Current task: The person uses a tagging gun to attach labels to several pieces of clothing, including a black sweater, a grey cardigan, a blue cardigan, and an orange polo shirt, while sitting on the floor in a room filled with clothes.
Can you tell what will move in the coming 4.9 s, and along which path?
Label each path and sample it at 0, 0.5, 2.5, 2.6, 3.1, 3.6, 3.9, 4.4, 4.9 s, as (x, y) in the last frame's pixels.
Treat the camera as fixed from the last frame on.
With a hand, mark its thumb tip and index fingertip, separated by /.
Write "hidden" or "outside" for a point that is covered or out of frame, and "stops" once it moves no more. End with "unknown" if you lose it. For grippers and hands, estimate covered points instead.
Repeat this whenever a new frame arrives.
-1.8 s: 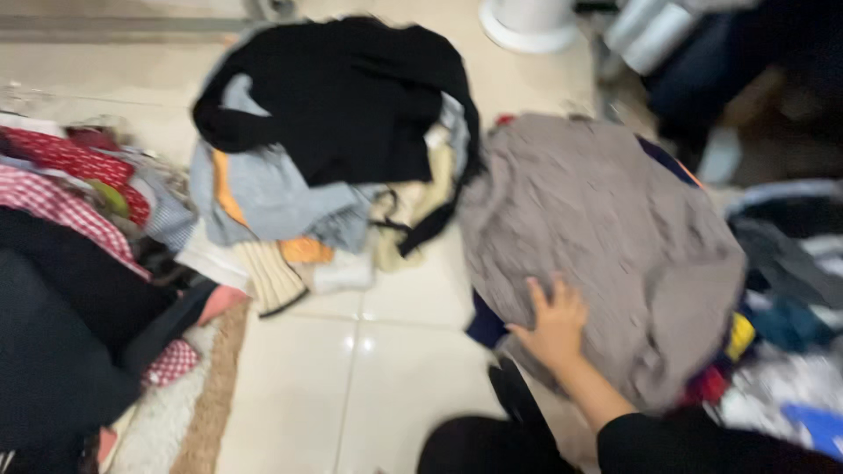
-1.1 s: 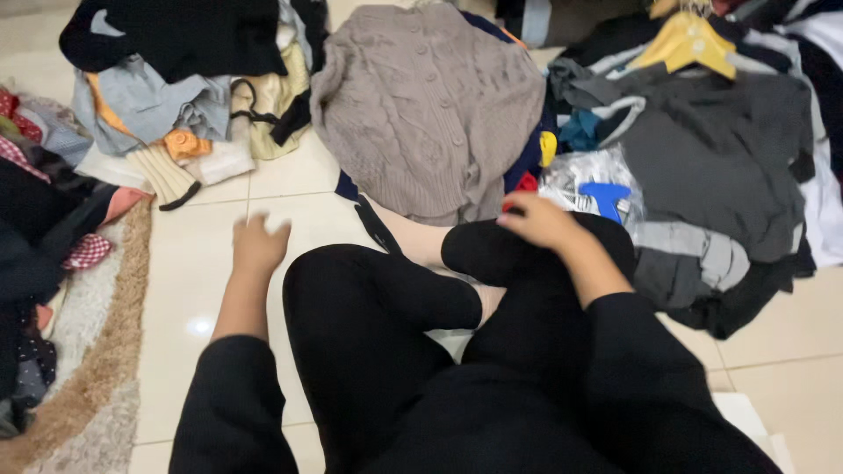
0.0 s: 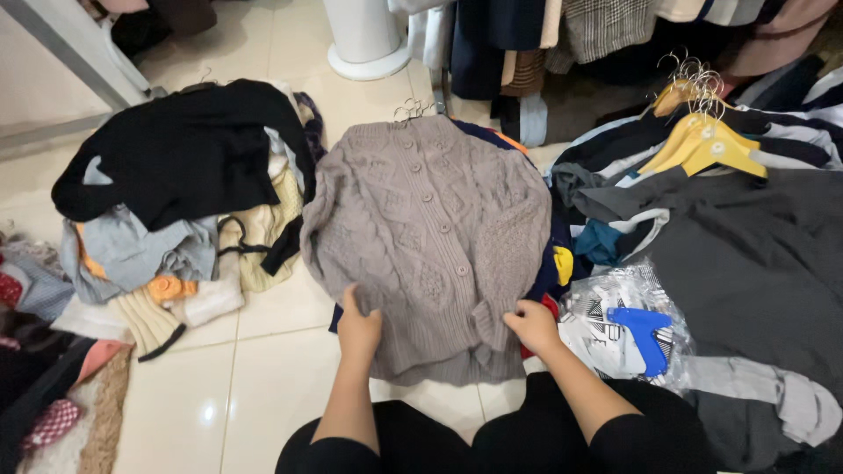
grey cable-knit cardigan: (428, 244) (430, 330) (377, 316) (399, 320) (445, 355) (434, 362) (431, 362) (425, 363) (422, 364)
blue tagging gun: (641, 333) (641, 333) (641, 333) (641, 333) (641, 333) (641, 333) (629, 319) (724, 313) (713, 315)
left hand: (375, 321)/(356, 293) outside (444, 333)/(449, 320) (430, 328)/(441, 315) (426, 316)/(420, 298) (412, 317)/(411, 303) (413, 319)/(413, 299) (406, 321)/(409, 300) (401, 318)/(397, 309)
right hand: (505, 324)/(517, 328) outside unknown

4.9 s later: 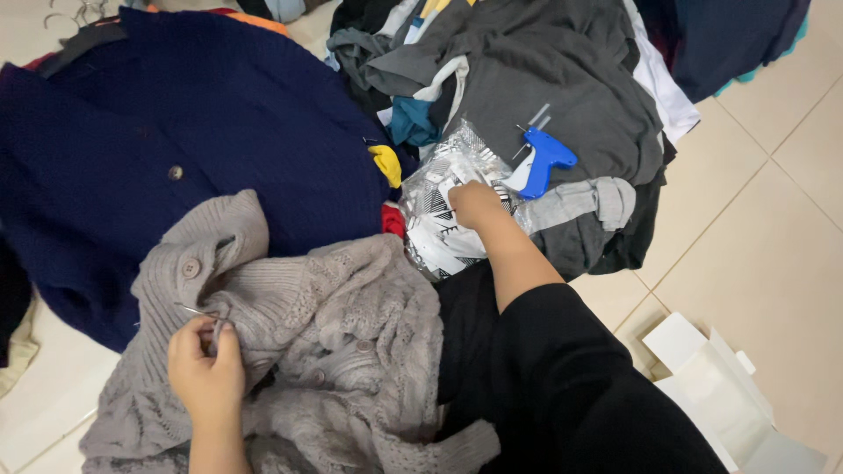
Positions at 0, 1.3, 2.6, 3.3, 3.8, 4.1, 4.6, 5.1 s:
blue tagging gun: (543, 159) (543, 159) (543, 159) (543, 159) (543, 159) (543, 159) (548, 153) (488, 136)
black-and-white striped tag: hidden hidden hidden (339, 319) (352, 315) (341, 325) (287, 342) (274, 320)
left hand: (226, 337)/(214, 329) (293, 345)/(270, 324) (293, 342)/(265, 319) (328, 348)/(301, 320) (296, 333)/(295, 320) (312, 336)/(306, 320) (288, 329)/(289, 325) (279, 330)/(282, 319)
right hand: (474, 216)/(466, 220) (466, 217)/(465, 211) (456, 221)/(453, 210) (361, 316)/(356, 303) (360, 319)/(356, 309) (351, 327)/(348, 314) (533, 163)/(562, 177) (471, 163)/(484, 154)

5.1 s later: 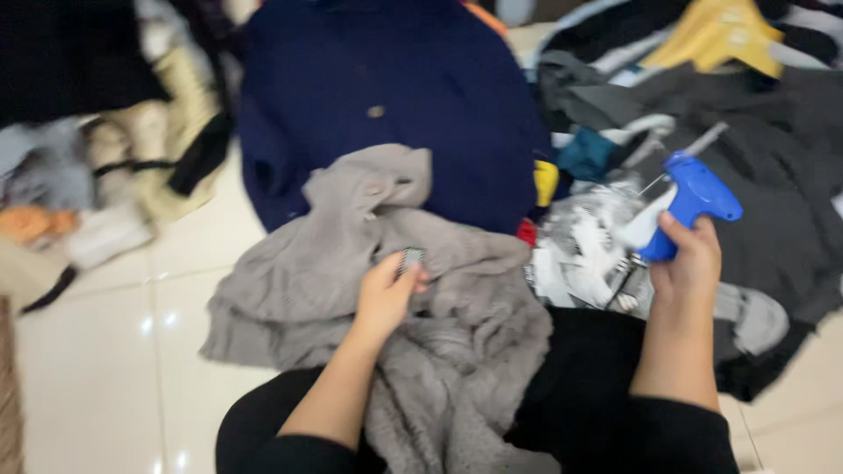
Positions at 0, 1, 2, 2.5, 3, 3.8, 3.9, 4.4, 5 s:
grey cable-knit cardigan: (402, 309) (402, 309) (378, 286) (385, 288) (380, 288) (379, 292) stops
blue tagging gun: (688, 200) (486, 309) (467, 299) (461, 295) (464, 301) stops
black-and-white striped tag: (414, 262) (449, 290) (412, 296) (409, 290) (409, 297) (408, 303) (408, 304) (411, 302) (406, 306)
left hand: (414, 272)/(418, 265) (457, 298)/(462, 288) (391, 272)/(383, 272) (393, 282)/(392, 280) (388, 272)/(392, 271) (389, 277)/(392, 279) (388, 278)/(391, 279) (390, 278)/(392, 280) (398, 283)/(396, 288)
right hand: (658, 217)/(674, 214) (457, 313)/(460, 293) (464, 307)/(435, 296) (456, 298)/(436, 307) (456, 311)/(429, 298) (450, 318)/(424, 295) (452, 317)/(424, 297) (455, 317)/(427, 296) (453, 324)/(423, 301)

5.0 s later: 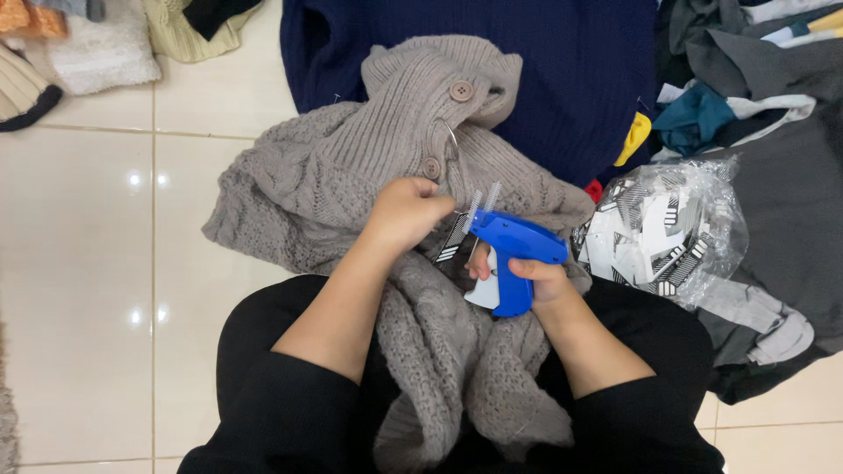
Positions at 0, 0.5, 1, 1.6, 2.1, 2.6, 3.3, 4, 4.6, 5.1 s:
grey cable-knit cardigan: (402, 217) (404, 215) (402, 215) (405, 215) (421, 217) (437, 227) (445, 231) (436, 246) (442, 288) outside
blue tagging gun: (514, 254) (514, 254) (496, 245) (504, 246) (548, 245) (793, 226) (697, 241) stops
black-and-white striped tag: (453, 240) (454, 239) (448, 242) (448, 241) (443, 225) (434, 227) (424, 229) hidden hidden (58, 124)
left hand: (455, 213)/(447, 217) (451, 208)/(445, 215) (446, 204)/(456, 203) (447, 213)/(452, 204) (451, 214)/(459, 211) (463, 212)/(432, 216) (467, 208)/(448, 204) (408, 231)/(406, 194) (393, 263)/(391, 215) (360, 324)/(279, 218)
right hand: (506, 272)/(471, 238) (505, 270)/(472, 237) (490, 245)/(466, 245) (503, 238)/(477, 256) (547, 238)/(519, 257) (770, 239)/(747, 222) (574, 209)/(584, 185) (538, 235)/(543, 220) (561, 278)/(568, 261) outside

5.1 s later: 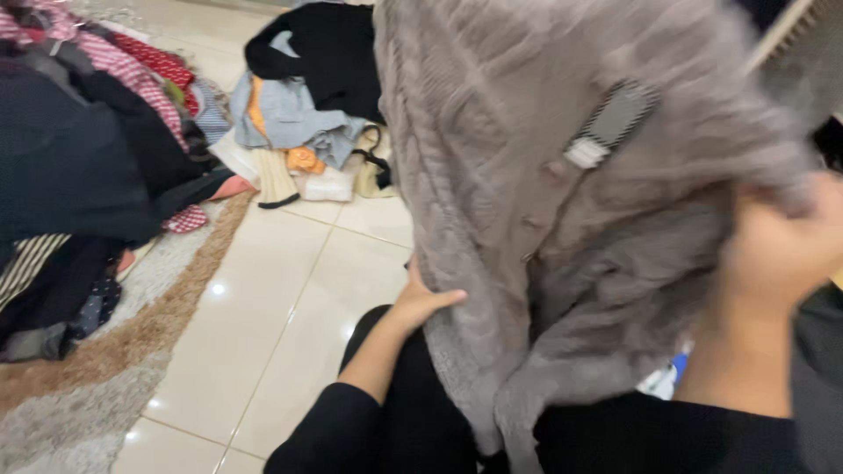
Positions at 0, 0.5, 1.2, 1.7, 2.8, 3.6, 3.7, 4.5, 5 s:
grey cable-knit cardigan: (566, 184) (446, 121) (277, 283) (289, 299) (269, 266) stops
navy blue cardigan: (548, 199) (548, 199) (548, 199) (548, 199) (548, 199) (542, 211) (545, 208) (520, 253) (502, 251)
left hand: (464, 301)/(426, 260) (265, 223)/(243, 201) (139, 377)/(99, 373) (304, 411)/(307, 394) (413, 316)/(417, 308) (321, 322)/(306, 299) (361, 310)/(352, 289) (516, 346)/(498, 336) (498, 329)/(487, 323)
right hand: (723, 202)/(744, 220) (593, 34)/(612, 12) (354, 160)/(374, 151) (453, 326)/(476, 329) (427, 298)/(420, 292) (531, 273)/(532, 281) (534, 268)/(541, 278) (536, 347)/(552, 366) (568, 206)/(581, 194)

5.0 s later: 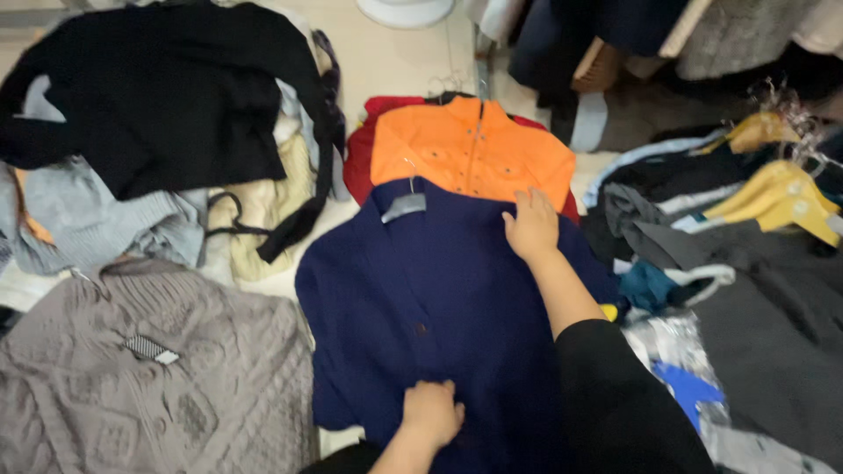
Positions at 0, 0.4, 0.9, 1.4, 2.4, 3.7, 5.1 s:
navy blue cardigan: (441, 316) (421, 319) (472, 312) (494, 425) (483, 400) (479, 384) (451, 383)
left hand: (464, 413)/(449, 404) (467, 413)/(451, 399) (372, 406)/(347, 389) outside (453, 442)/(437, 427) (465, 419)/(458, 418) (454, 398)/(451, 392)
right hand: (505, 224)/(518, 203) (464, 270)/(475, 267) (641, 296)/(648, 293) outside outside/(536, 470) (490, 455)/(490, 457) (651, 388)/(654, 393)

